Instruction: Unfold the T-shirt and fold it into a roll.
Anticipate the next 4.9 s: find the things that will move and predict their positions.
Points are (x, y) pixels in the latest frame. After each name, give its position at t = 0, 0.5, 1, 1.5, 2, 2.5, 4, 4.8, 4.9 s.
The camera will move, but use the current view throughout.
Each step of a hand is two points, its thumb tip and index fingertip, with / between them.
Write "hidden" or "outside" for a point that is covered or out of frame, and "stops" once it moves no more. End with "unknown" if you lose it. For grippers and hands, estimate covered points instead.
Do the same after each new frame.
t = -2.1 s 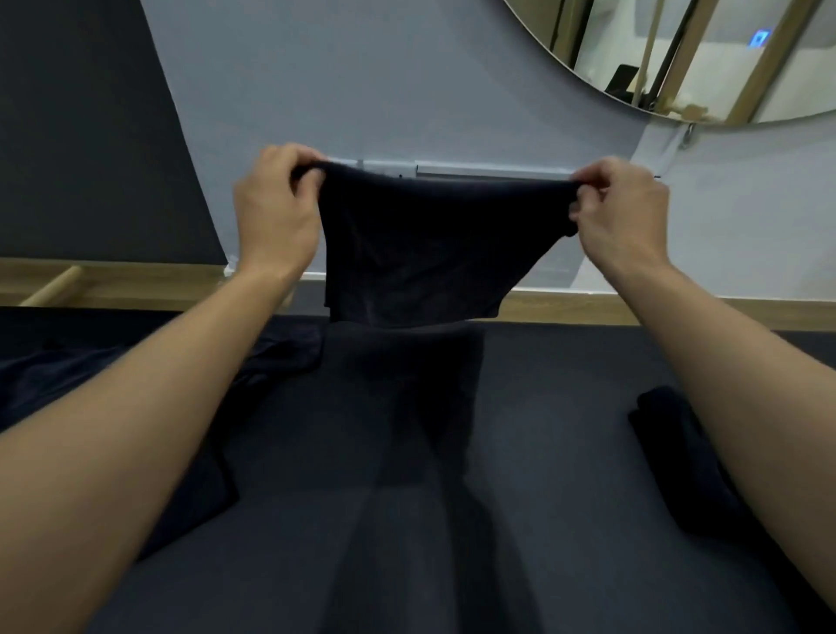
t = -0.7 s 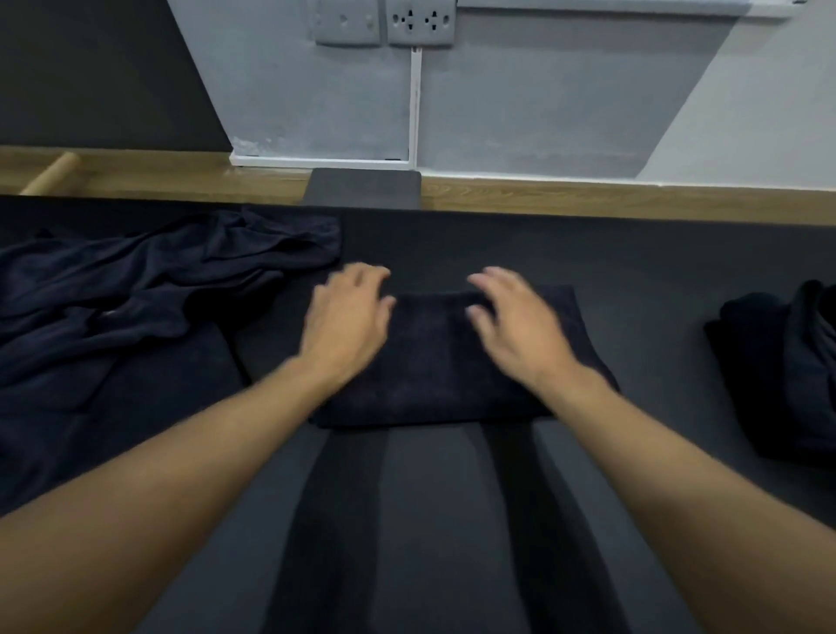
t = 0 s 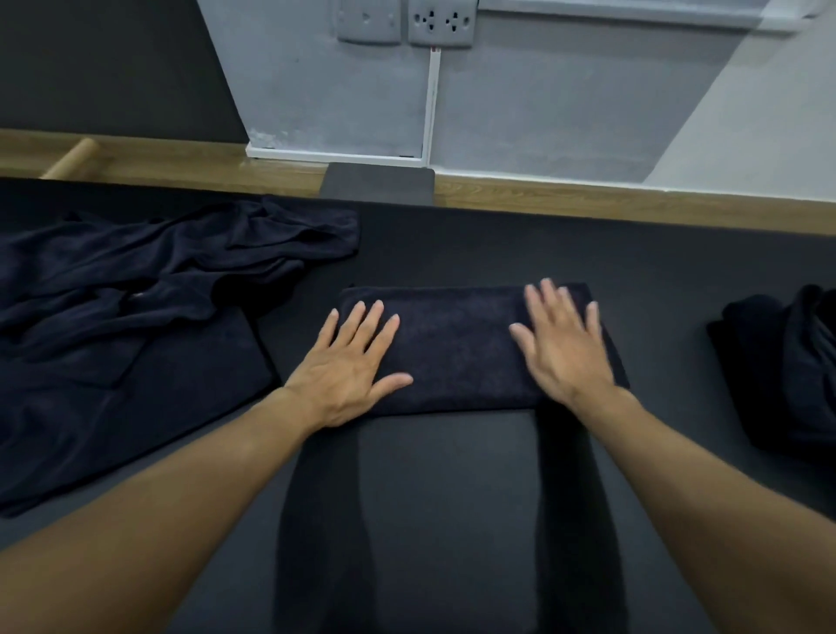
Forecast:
navy folded cloth: (464, 348) (477, 346) (454, 369) (477, 373) (483, 376) (489, 366) (480, 360) stops
left hand: (404, 379)/(391, 316) (384, 311)/(374, 275) (402, 404)/(387, 407) (426, 420)/(405, 376) (409, 429)/(409, 419) (432, 437)/(447, 411) (453, 404)/(459, 390) (440, 378)/(442, 380) (440, 374)/(449, 363)
right hand: (506, 337)/(516, 301) (396, 415)/(395, 372) (566, 316)/(547, 296) (498, 455)/(542, 390) (543, 501)/(532, 454) (555, 415)/(575, 455) (524, 410)/(498, 392) (491, 410)/(485, 372) (489, 409)/(484, 370)

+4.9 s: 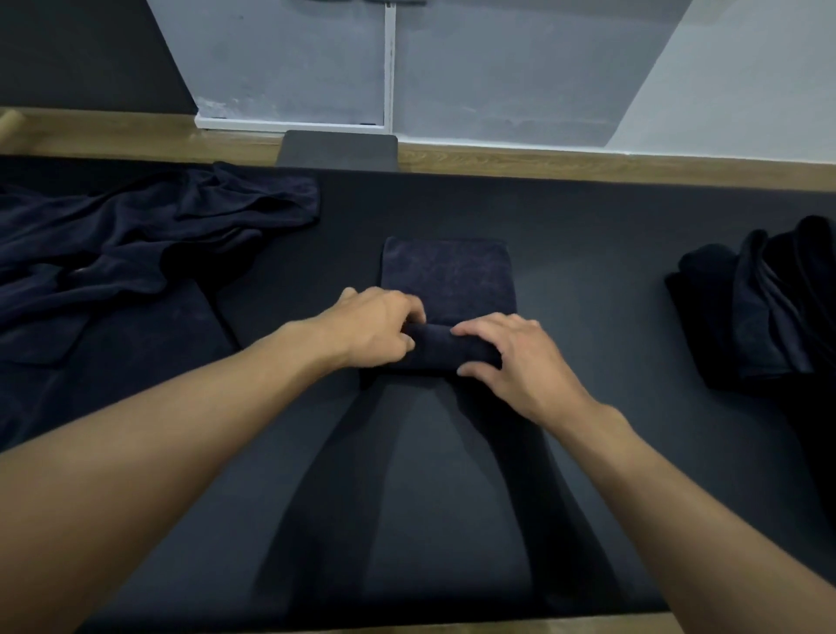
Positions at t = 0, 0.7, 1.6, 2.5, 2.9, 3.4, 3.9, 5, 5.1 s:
navy folded cloth: (444, 314) (447, 295) (451, 307) (465, 300) (484, 301) (642, 367) outside outside outside
left hand: (407, 336)/(416, 325) (409, 349)/(422, 298) (436, 325)/(444, 283) (437, 321)/(447, 269) (428, 305)/(469, 265) (582, 377)/(612, 336) (818, 453)/(770, 466) (719, 447)/(716, 472) (668, 420)/(668, 439)
right hand: (456, 367)/(450, 329) (471, 339)/(456, 302) (467, 322)/(460, 302) (461, 312)/(474, 277) (477, 326)/(495, 313) (618, 405)/(647, 354) (819, 490)/outside (731, 398)/(752, 369) (681, 369)/(696, 340)

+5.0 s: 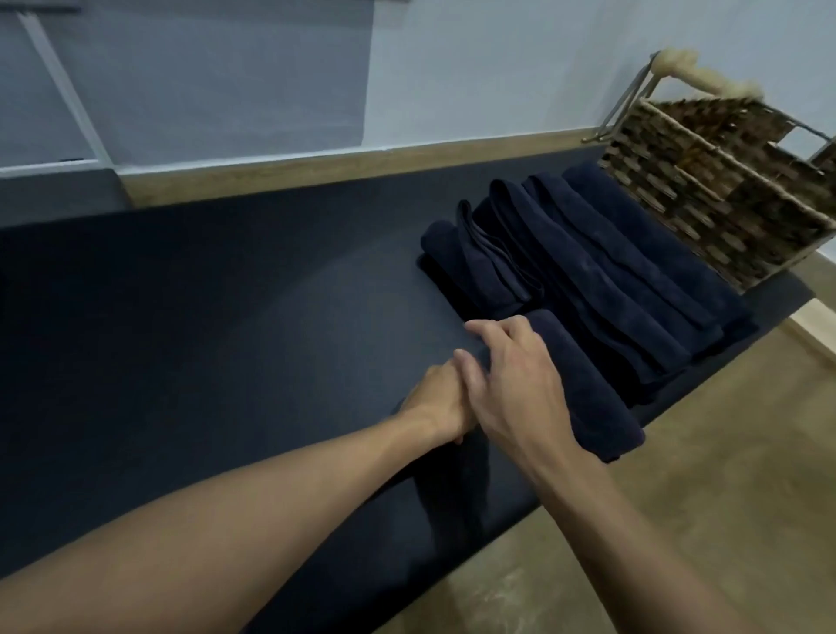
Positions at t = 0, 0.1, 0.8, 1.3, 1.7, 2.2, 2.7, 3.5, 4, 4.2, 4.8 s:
navy cloth with white logo: outside outside outside hidden hidden (19, 581) outside outside outside outside outside
left hand: (474, 389)/(475, 411) (431, 383)/(433, 401) outside outside outside outside outside outside outside outside outside
right hand: (460, 348)/(469, 317) (414, 339)/(423, 308) outside outside outside (285, 355)/(285, 369) (26, 483)/(11, 467) outside outside outside (103, 234)/(34, 159)

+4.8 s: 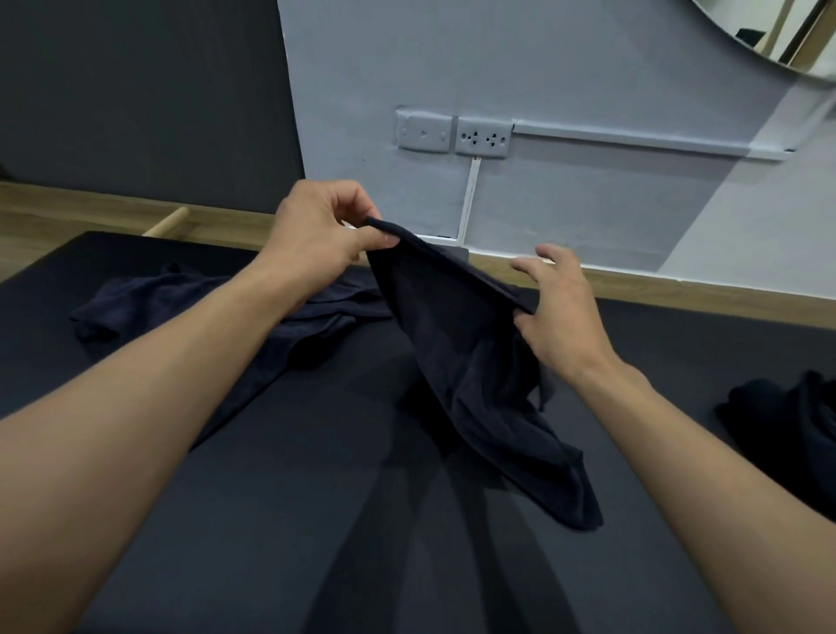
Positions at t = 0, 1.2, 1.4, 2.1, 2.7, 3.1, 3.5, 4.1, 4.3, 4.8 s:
navy cloth with white logo: (483, 366) outside outside (525, 392) (492, 344) (490, 338) (492, 379) (481, 482) (482, 476) (485, 464)
left hand: (398, 243)/(378, 237) outside outside (400, 293)/(398, 291) (444, 253)/(432, 244) (435, 414)/(432, 380) (376, 469)/(375, 467) (390, 355)/(363, 341) (395, 357)/(383, 357) (418, 346)/(410, 329)
right hand: (525, 312)/(513, 262) outside outside (637, 314)/(630, 310) (545, 290)/(556, 266) (531, 391)/(534, 358) (574, 497)/(568, 490) (571, 377)/(580, 373) (563, 365)/(573, 360) (568, 364)/(578, 355)

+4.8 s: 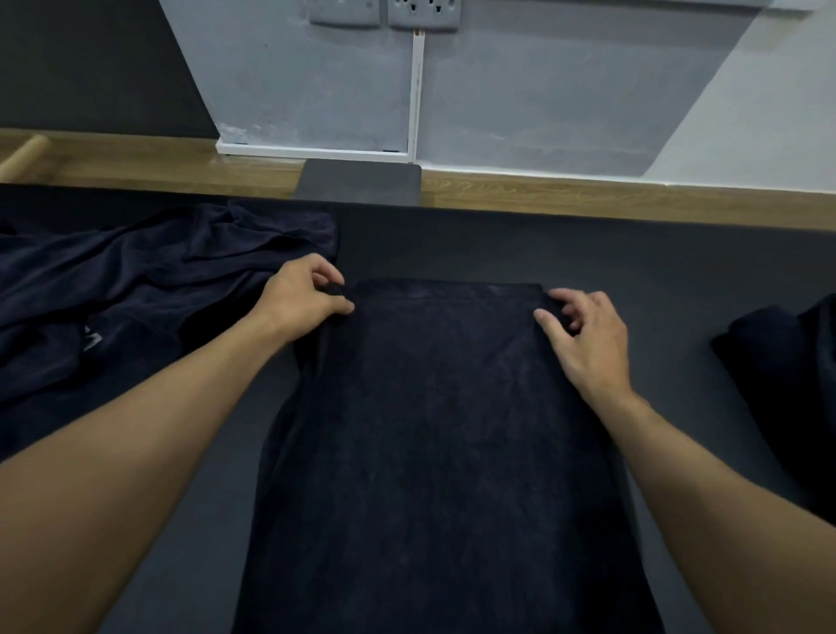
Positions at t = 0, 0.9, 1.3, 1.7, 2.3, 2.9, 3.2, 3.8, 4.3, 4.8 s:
navy cloth with white logo: (444, 451) (437, 447) (435, 447) (444, 453) (442, 452) (428, 419) (421, 430) (422, 351) (414, 328) (428, 338)
left hand: (356, 304)/(343, 284) (359, 281)/(327, 279) (329, 309)/(303, 299) (326, 301)/(318, 279) (320, 295)/(309, 289) (355, 315)/(340, 292) (316, 614)/(334, 506) (270, 285)/(268, 279) (360, 301)/(344, 264) (338, 337)/(339, 326)
right hand: (543, 309)/(555, 295) (545, 308)/(553, 305) (557, 311)/(559, 311) (564, 304)/(569, 308) (565, 302)/(568, 307) (550, 310)/(548, 293) (534, 570)/(528, 494) (567, 297)/(560, 281) (457, 307)/(466, 273) (505, 334)/(526, 336)

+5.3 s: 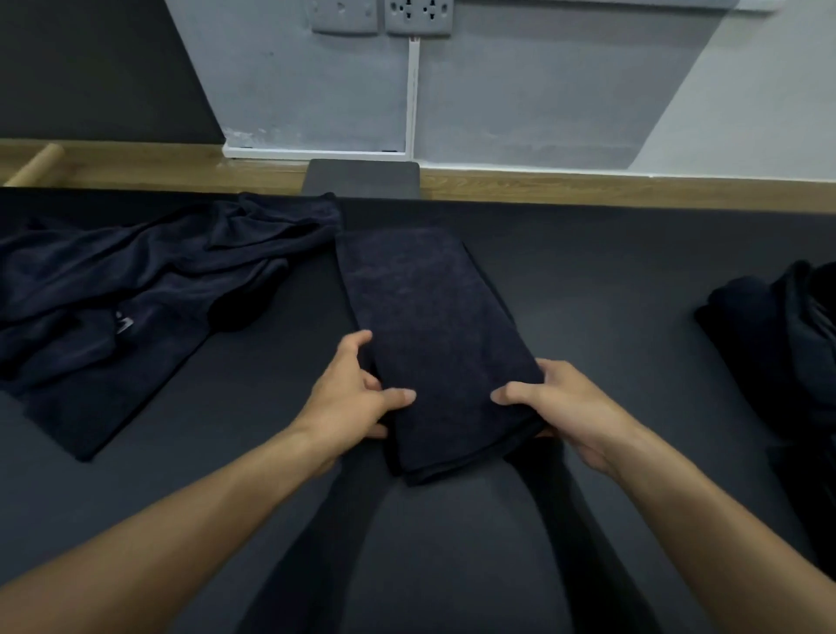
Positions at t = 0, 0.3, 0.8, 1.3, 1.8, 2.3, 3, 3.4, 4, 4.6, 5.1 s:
navy cloth with white logo: (438, 346) (433, 355) (420, 362) (419, 354) (419, 353) (431, 356) (435, 339) (431, 333) (432, 318) (433, 332) (440, 347)
left hand: (414, 394)/(367, 335) (424, 439)/(391, 385) (337, 454)/(382, 424) (371, 407)/(364, 414) (387, 417)/(376, 403) (390, 416)/(392, 400) (401, 400)/(399, 382) (408, 385)/(411, 353) (413, 339)/(418, 325) (433, 332)/(432, 323) (420, 368)/(428, 330)
right hand: (493, 399)/(490, 387) (523, 386)/(519, 342) (493, 442)/(486, 418) (482, 403)/(505, 399) (458, 436)/(447, 419) (449, 409)/(437, 398) (455, 412)/(445, 376) (449, 382)/(439, 350) (439, 367)/(440, 331) (448, 385)/(433, 339) (450, 363)/(438, 338)

